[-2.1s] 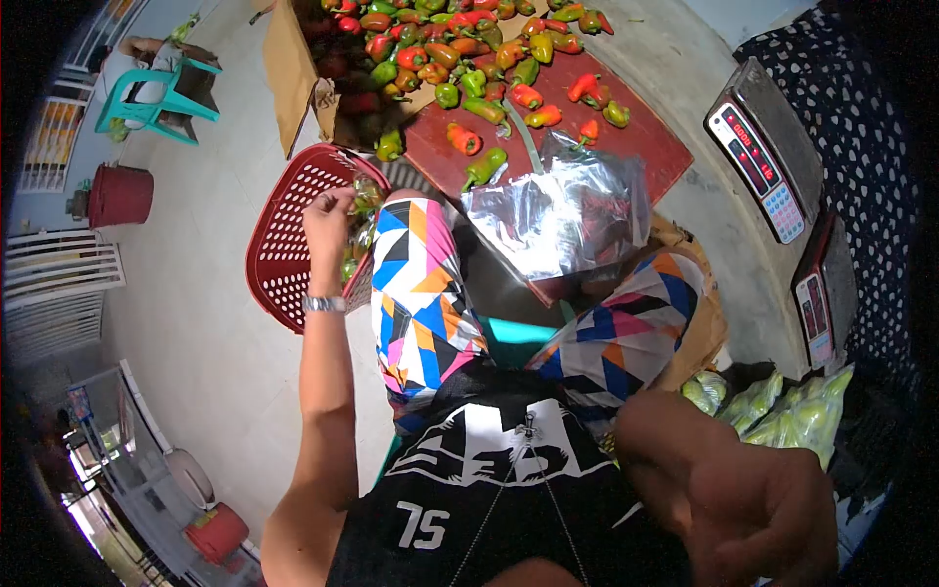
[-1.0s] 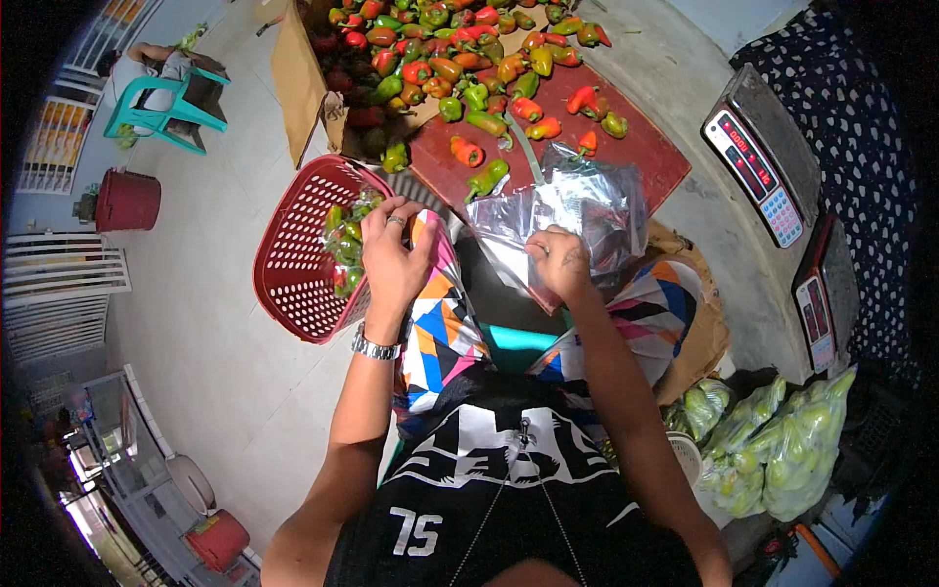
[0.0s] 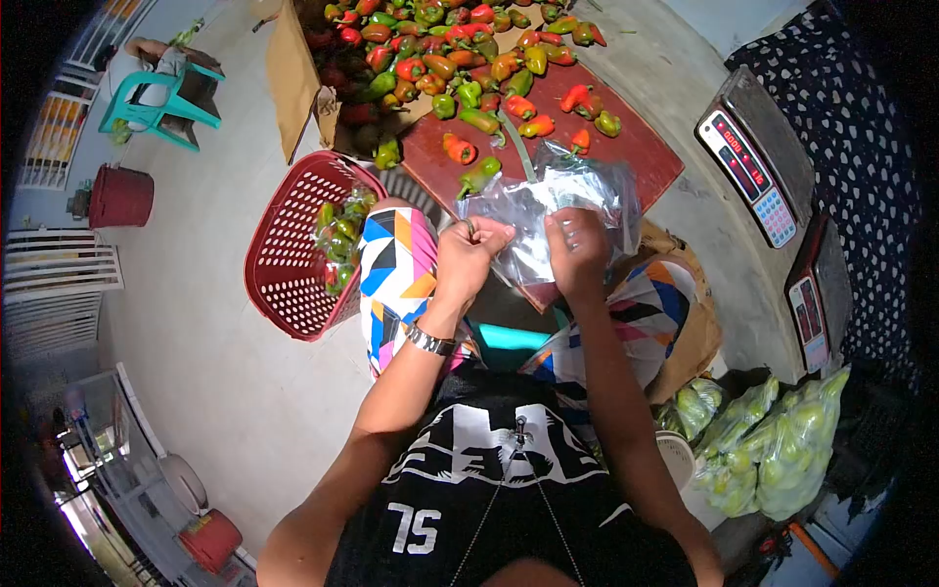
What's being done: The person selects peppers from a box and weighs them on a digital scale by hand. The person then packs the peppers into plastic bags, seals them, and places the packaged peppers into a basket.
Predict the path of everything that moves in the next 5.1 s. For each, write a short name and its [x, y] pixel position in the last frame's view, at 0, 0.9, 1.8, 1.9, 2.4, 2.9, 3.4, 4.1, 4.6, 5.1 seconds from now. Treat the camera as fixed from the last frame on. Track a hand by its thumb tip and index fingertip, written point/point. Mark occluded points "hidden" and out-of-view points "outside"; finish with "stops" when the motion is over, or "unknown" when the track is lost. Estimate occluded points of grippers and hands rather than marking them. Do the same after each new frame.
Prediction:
clear plastic bag: [521, 235] [539, 245] [525, 238] [523, 238] [517, 240] [477, 226] stops
yellow-green pepper: [536, 59] [536, 59] [536, 59] [536, 59] [536, 59] [536, 59] [532, 54] [548, 71] [646, 75] [783, 119]
left hand: [508, 234]/[506, 234] [521, 240]/[508, 226] [517, 251]/[511, 252] [519, 255]/[511, 255] [469, 245]/[467, 249] [432, 248]/[462, 207] [436, 240]/[457, 199] [430, 235]/[456, 197] [428, 237]/[454, 200] [438, 236]/[465, 200]
right hand: [545, 223]/[556, 217] [567, 246]/[565, 242] [528, 251]/[530, 246] [523, 248]/[525, 245] [565, 251]/[570, 254] [495, 249]/[485, 248] [525, 58]/[533, 41] [564, 58]/[537, 55] [648, 58]/[643, 61] [775, 121]/[794, 132]

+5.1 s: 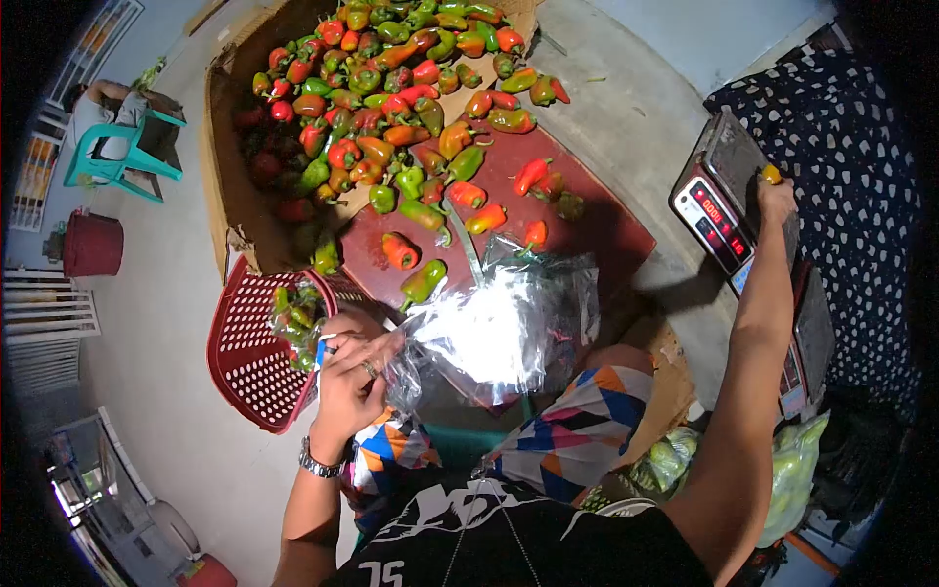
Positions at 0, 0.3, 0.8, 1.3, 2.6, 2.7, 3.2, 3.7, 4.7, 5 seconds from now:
clear plastic bag: [414, 360] [406, 366] [400, 373] [402, 374] [404, 373] [401, 373] [402, 373] stops
long red pepper: [531, 175] [531, 175] [522, 179] [589, 142] [769, 208] stops
green and orange pepper: [547, 186] [547, 186] [547, 186] [547, 186] [543, 184] [535, 164] [528, 166] [521, 173] [749, 199] [753, 183]
right hand: [760, 173]/[779, 182] [759, 172]/[777, 183] [525, 184]/[518, 167] [608, 135]/[583, 134] [545, 192]/[544, 175] [528, 181]/[523, 161] [522, 189]/[534, 129] [517, 186]/[524, 156] [732, 186]/[755, 202] [737, 175]/[766, 181]

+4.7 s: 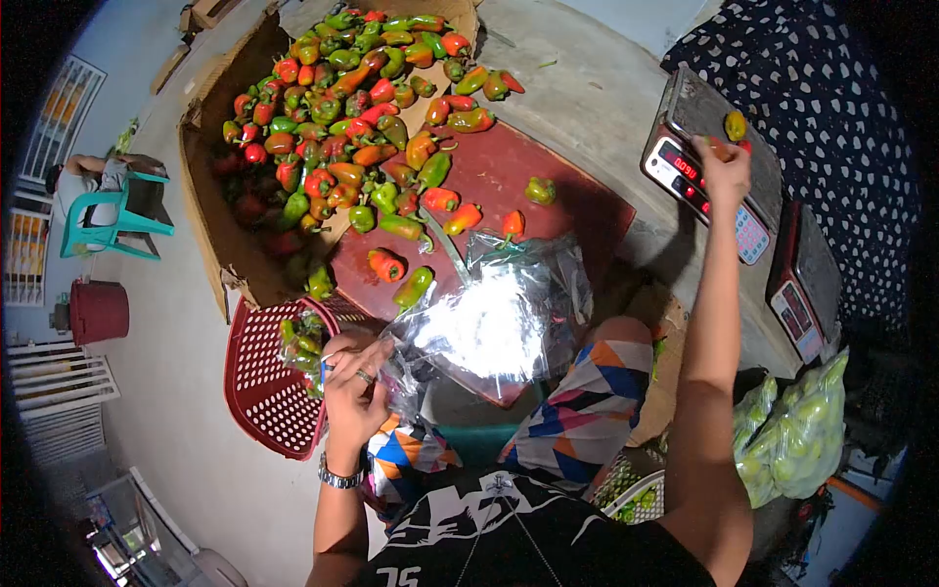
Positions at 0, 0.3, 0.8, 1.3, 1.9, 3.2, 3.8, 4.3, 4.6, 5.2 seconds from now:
clear plastic bag: [405, 376] [407, 376] [402, 381] [399, 381] [395, 383] [380, 375] [380, 386] [384, 381] [380, 384] [402, 393]
orange pepper: [462, 219] [462, 219] [462, 219] [457, 248] [454, 224] [457, 236] stops
plump red pepper: hidden hidden hidden hidden hidden hidden hidden hidden [406, 112] [531, 158]
left hand: [378, 384]/[390, 349] [378, 384]/[392, 348] [375, 388]/[389, 352] [371, 389]/[385, 355] [369, 387]/[384, 354] [366, 380]/[370, 359] [371, 378]/[376, 358] [375, 373]/[379, 355] [370, 374]/[373, 360] [386, 379]/[390, 363]
right hand: [697, 138]/[725, 150] [703, 127]/[734, 127] [542, 175]/[545, 159] [456, 242]/[453, 221] [437, 215]/[434, 215] [377, 121]/[374, 101] [384, 135]/[381, 111] [394, 151]/[394, 130] [389, 97]/[393, 111] [543, 136]/[495, 145]

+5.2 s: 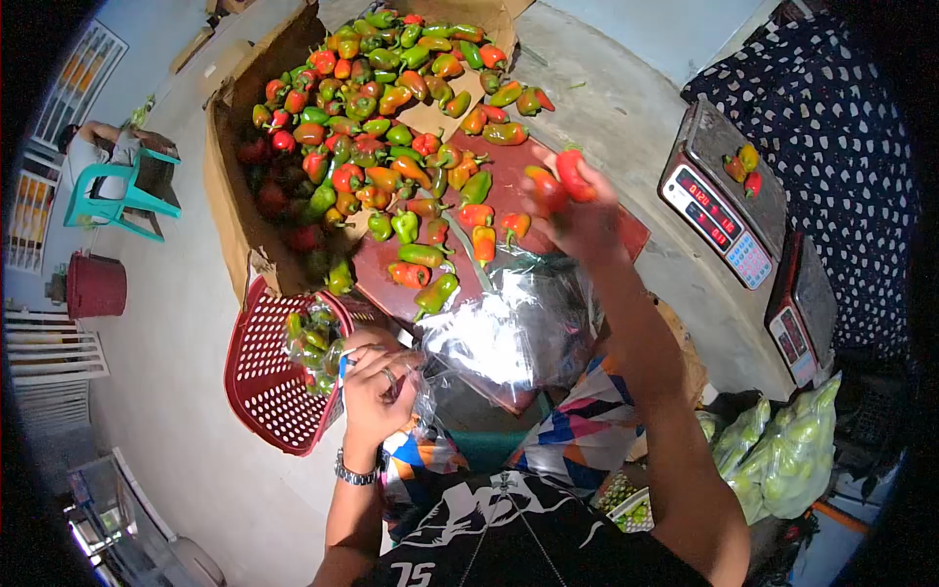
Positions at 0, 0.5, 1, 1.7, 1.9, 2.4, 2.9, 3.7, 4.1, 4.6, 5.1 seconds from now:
plump red pepper: [575, 175] [697, 265] [779, 197] [768, 201] stops
red pepper with green patch: [544, 189] [674, 271] [735, 241] [790, 211] [785, 225] [785, 225] [782, 217] [537, 405] [560, 387] [790, 212] [774, 208]
right hand: [583, 155]/[537, 159] [711, 247]/[676, 240] [767, 187]/[779, 201] [783, 190]/[797, 197] [629, 300]/[628, 298] [585, 298]/[593, 305] [782, 211]/[789, 207] [497, 425]/[511, 430] [523, 389]/[526, 391] [779, 208]/[788, 218] [781, 194]/[786, 215]

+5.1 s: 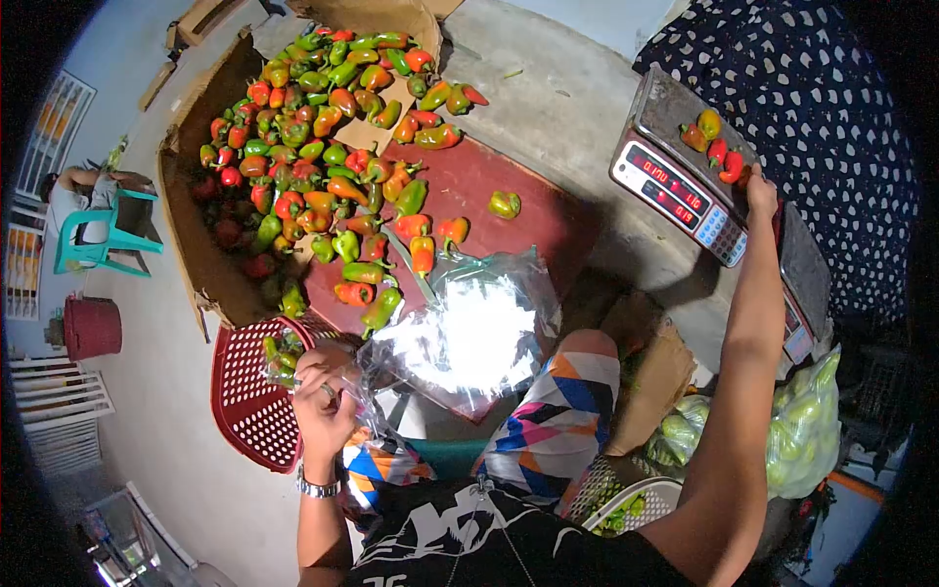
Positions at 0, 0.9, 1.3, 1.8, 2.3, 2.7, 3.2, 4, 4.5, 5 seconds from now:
long red pepper: [717, 153] [717, 153] [717, 153] [717, 153] [717, 153] hidden hidden [701, 204] [411, 405] [402, 351]
green and orange pepper: [694, 138] [691, 135] [614, 176] [457, 282] [550, 241] [710, 135] [680, 110] stops
right hand: [753, 159]/[762, 182] [702, 137]/[709, 118] [611, 196]/[610, 165] [429, 302]/[440, 293] [546, 200]/[544, 210] [695, 139]/[719, 135] [716, 139]/[736, 145] [712, 210]/[696, 184] [418, 409]/[414, 399] [382, 371]/[394, 351]

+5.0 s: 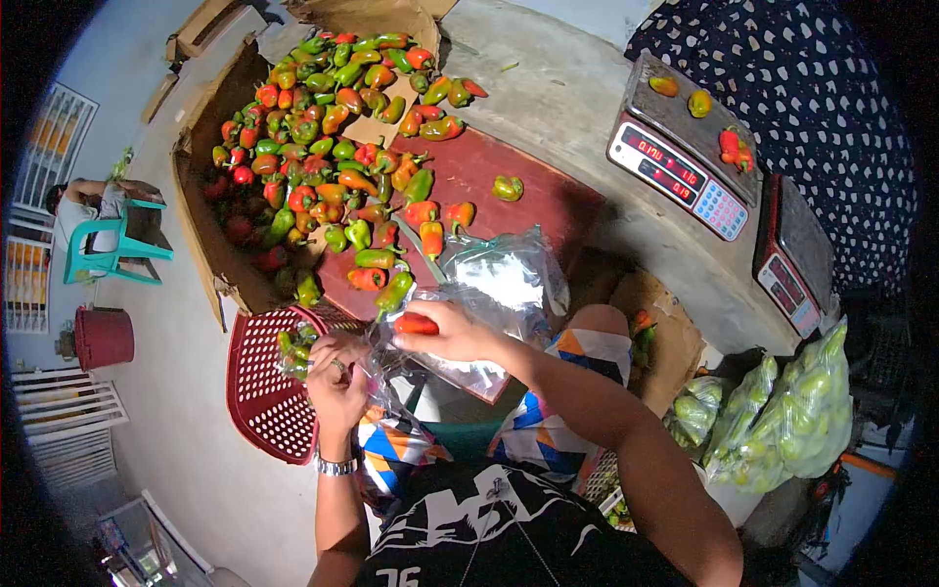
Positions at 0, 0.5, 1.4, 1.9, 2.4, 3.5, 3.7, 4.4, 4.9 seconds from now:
long red pepper: [415, 324] [450, 276] [674, 79] [559, 83] [462, 178] stops
green and orange pepper: [663, 85] [663, 85] [657, 82] [539, 77] [433, 187] stops
olive and red pepper: [442, 128] [442, 128] [442, 128] [442, 128] [436, 128] [692, 120] stops
right hand: [397, 344]/[408, 327] [433, 267]/[435, 279] [677, 84]/[669, 58] [537, 90]/[542, 81] [440, 128]/[443, 106] [687, 130]/[706, 118] [698, 130]/[718, 121] [426, 354]/[444, 350] [464, 274]/[473, 264]

